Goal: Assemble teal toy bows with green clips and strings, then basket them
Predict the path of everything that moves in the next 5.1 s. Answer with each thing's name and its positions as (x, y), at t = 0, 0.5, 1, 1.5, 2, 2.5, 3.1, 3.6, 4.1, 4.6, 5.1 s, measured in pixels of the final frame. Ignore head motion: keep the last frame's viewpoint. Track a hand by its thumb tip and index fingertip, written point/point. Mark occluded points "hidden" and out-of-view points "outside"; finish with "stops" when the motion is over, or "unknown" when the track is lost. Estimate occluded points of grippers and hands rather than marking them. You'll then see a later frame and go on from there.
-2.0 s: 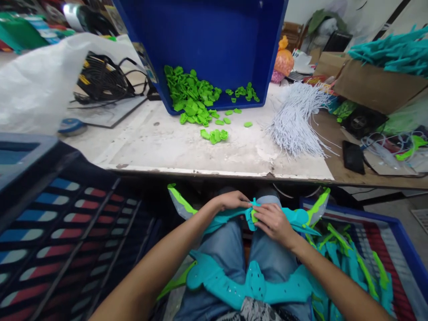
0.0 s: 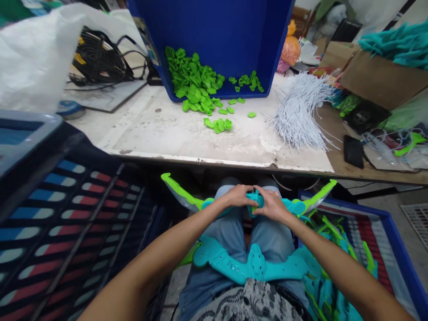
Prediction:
teal toy bow with green tips: (256, 265) (256, 265) (254, 252) (257, 242) (259, 244) (256, 245) (255, 238) (253, 242) (257, 258) (259, 259) (260, 250)
small green plastic clip: hidden hidden (244, 131) (267, 153) (258, 242) (255, 241) (255, 242) (255, 243) hidden hidden hidden
small green plastic clip: hidden hidden hidden hidden hidden hidden hidden hidden (249, 129) (276, 147) (274, 140)
left hand: (258, 205)/(254, 196) (248, 220)/(261, 206) (252, 268)/(254, 241) (257, 237)/(255, 230) (262, 230)/(251, 234) (259, 232)/(257, 234) (258, 238)/(255, 233) (255, 265)/(256, 229) (257, 273)/(254, 258) (259, 255)/(249, 249) (259, 245)/(251, 241)
right hand: (253, 213)/(252, 187) (244, 143)/(240, 137) (242, 134)/(241, 129) (262, 153)/(262, 151) (261, 251)/(255, 244) (257, 246)/(255, 237) (253, 245)/(251, 219) (246, 144)/(243, 139) (247, 130)/(245, 132) (273, 148)/(273, 153) (275, 141)/(274, 140)

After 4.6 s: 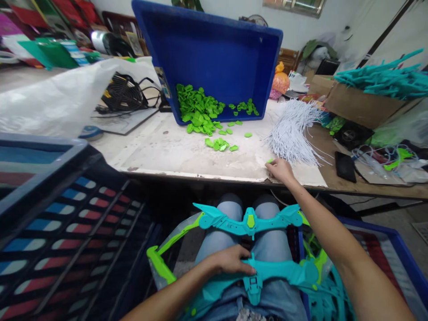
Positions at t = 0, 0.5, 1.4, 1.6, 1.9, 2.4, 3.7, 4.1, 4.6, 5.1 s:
teal toy bow with green tips: (253, 277) (251, 268) (252, 268) (252, 266) (252, 270) (253, 265) (246, 259) (240, 253) stops
small green plastic clip: (270, 162) (267, 156) (256, 171) (258, 179) (253, 272) (253, 274) (246, 257) (241, 252) stops
thin white string: hidden hidden hidden hidden hidden hidden (299, 170) (299, 160) (329, 259) (355, 270)
left hand: (255, 275)/(245, 269) (254, 263)/(246, 259) (255, 259)/(249, 261) (254, 256)/(253, 254) (255, 256)/(251, 260) (254, 269)/(253, 258) (243, 273)/(259, 262) (236, 266)/(254, 255) (250, 273)/(260, 261) (323, 283)/(325, 283)
right hand: (267, 163)/(268, 168) (269, 157)/(268, 156) (257, 174)/(251, 169) (257, 187)/(254, 183) (253, 282)/(251, 269) (253, 279)/(250, 267) (296, 172)/(295, 170) (296, 168)/(295, 166) outside (358, 290)/(350, 286)

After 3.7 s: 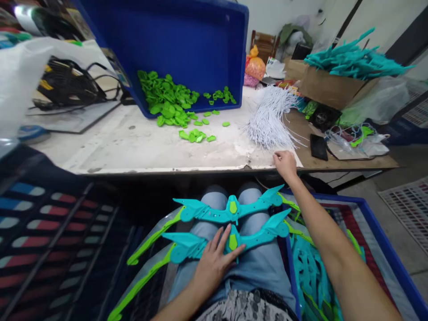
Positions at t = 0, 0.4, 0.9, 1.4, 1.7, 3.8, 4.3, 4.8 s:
teal toy bow with green tips: (233, 243) (226, 239) (224, 239) (223, 238) (224, 239) (221, 256) stops
small green plastic clip: (233, 242) (227, 238) (226, 238) (226, 238) (226, 238) (221, 256) stops
thin white string: (276, 153) (275, 145) (300, 232) (320, 235) (311, 242) (272, 279) stops
thin white string: hidden hidden hidden hidden hidden (313, 169) (309, 183) (302, 180)
left hand: (230, 256)/(244, 244) (222, 251)/(238, 238) (233, 254)/(243, 242) (302, 251)/(304, 251) (311, 252)/(314, 251) (240, 228)/(241, 219) (298, 220)/(297, 223) (314, 228)/(308, 230)
right hand: (274, 156)/(274, 155) (275, 152)/(273, 151) (342, 285)/(341, 287) (329, 251)/(323, 249) (326, 250)/(321, 249) (321, 196)/(319, 197) (324, 222)/(320, 223) (313, 226)/(314, 221)

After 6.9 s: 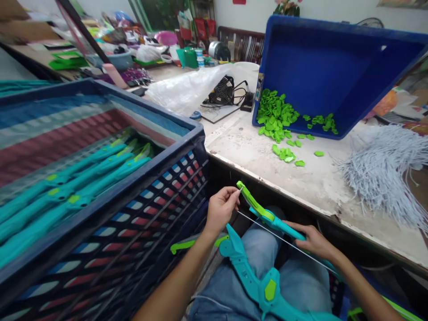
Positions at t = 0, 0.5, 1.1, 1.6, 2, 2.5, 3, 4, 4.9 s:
teal toy bow with green tips: (304, 240) (299, 241) (302, 255) (309, 254) (311, 259) (311, 263) (311, 266) (308, 265) (306, 272)
teal toy bow with green tips: (270, 292) (270, 292) (270, 292) (270, 292) (270, 292) (270, 292) (270, 292) (270, 292) (282, 304)
small green plastic clip: hidden hidden hidden (308, 247) (312, 253) (312, 258) (310, 259) (309, 262) (304, 274)
thin white string: (205, 302) (205, 302) (205, 302) (205, 302) (205, 302) (205, 302) (205, 302) (205, 302) (214, 309)
thin white string: (286, 242) (280, 254) (271, 254) (315, 288) (319, 293) (317, 300) (324, 301) outside (206, 255)
left hand: (241, 191)/(240, 194) (239, 200)/(237, 197) (235, 212)/(233, 211) (230, 204)/(232, 205) (229, 205)/(229, 204) (232, 203)/(231, 205) (230, 205)/(233, 206) (230, 224)/(233, 226) (196, 313)/(198, 319)
right hand: (301, 242)/(281, 222) (279, 227)/(272, 214) (244, 184)/(248, 191) (228, 224)/(227, 230) (236, 209)/(234, 213) (231, 209)/(227, 198) (234, 210)/(225, 208) (235, 225)/(229, 226) (200, 258)/(194, 248)

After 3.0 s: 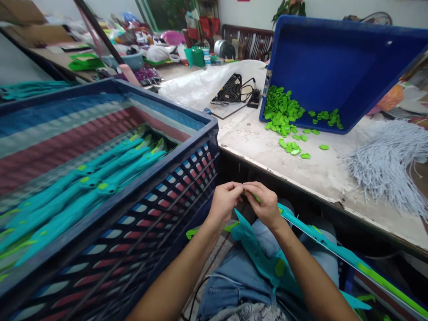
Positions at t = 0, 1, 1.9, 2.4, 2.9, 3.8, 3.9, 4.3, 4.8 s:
teal toy bow with green tips: (280, 269) (280, 269) (287, 279) (288, 291) (301, 308) (299, 309) (299, 309) (293, 315) (285, 319)
small green plastic clip: (316, 228) (319, 235) (320, 240) stops
thin white string: (217, 276) (217, 276) (228, 281) outside (241, 297) (242, 296) (242, 296) (243, 289) (243, 290)
thin white string: (328, 248) (327, 285) (226, 226) stops
left hand: (244, 188)/(246, 190) (242, 207)/(245, 209) (214, 283)/(215, 288) (222, 270)/(226, 267) (204, 225)/(204, 228) (204, 224)/(205, 227) (204, 224)/(205, 227) (208, 219)/(207, 215) (210, 220)/(210, 215)
right hand: (247, 192)/(240, 189) (247, 206)/(242, 208) (216, 236)/(210, 228) (221, 246)/(214, 228) (227, 253)/(221, 230) (228, 250)/(223, 229) (228, 250)/(223, 229) (225, 253)/(220, 231) (213, 212)/(213, 214)

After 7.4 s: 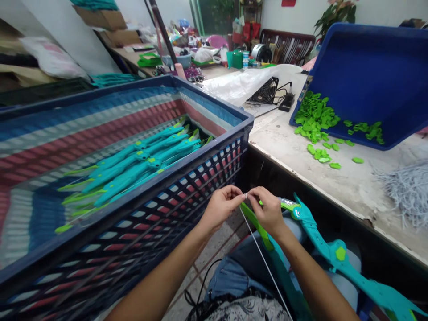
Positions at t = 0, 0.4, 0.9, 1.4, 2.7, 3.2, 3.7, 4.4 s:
teal toy bow with green tips: (338, 255) (338, 255) (338, 255) (338, 255) (326, 262) (325, 239) (111, 136) (144, 174)
teal toy bow with green tips: (296, 299) (291, 301) (292, 303) (304, 312) (314, 278) (315, 261) (123, 150) (158, 189)
small green plastic clip: (340, 254) (340, 254) (340, 254) (340, 254) (325, 261) (229, 206) (105, 135) (141, 172)
small green plastic clip: hidden hidden hidden (308, 309) (315, 278) (316, 262) (221, 219) (157, 190)
thin white string: (266, 265) (253, 264) (252, 273) (254, 274) (333, 237) (223, 189) (81, 125) (145, 157)
thin white string: (253, 211) (253, 211) (253, 211) (253, 211) (338, 241) (378, 244) (71, 114) (137, 149)
left hand: (248, 196)/(245, 198) (243, 205)/(247, 209) (239, 207)/(241, 208) (224, 202)/(227, 203) (307, 237)/(313, 229) (288, 205)/(290, 202) (89, 161)/(84, 151) (125, 189)/(123, 182)
right hand: (250, 195)/(246, 200) (247, 204)/(244, 208) (247, 206)/(245, 211) (266, 208)/(264, 210) (324, 237)/(319, 243) unknown

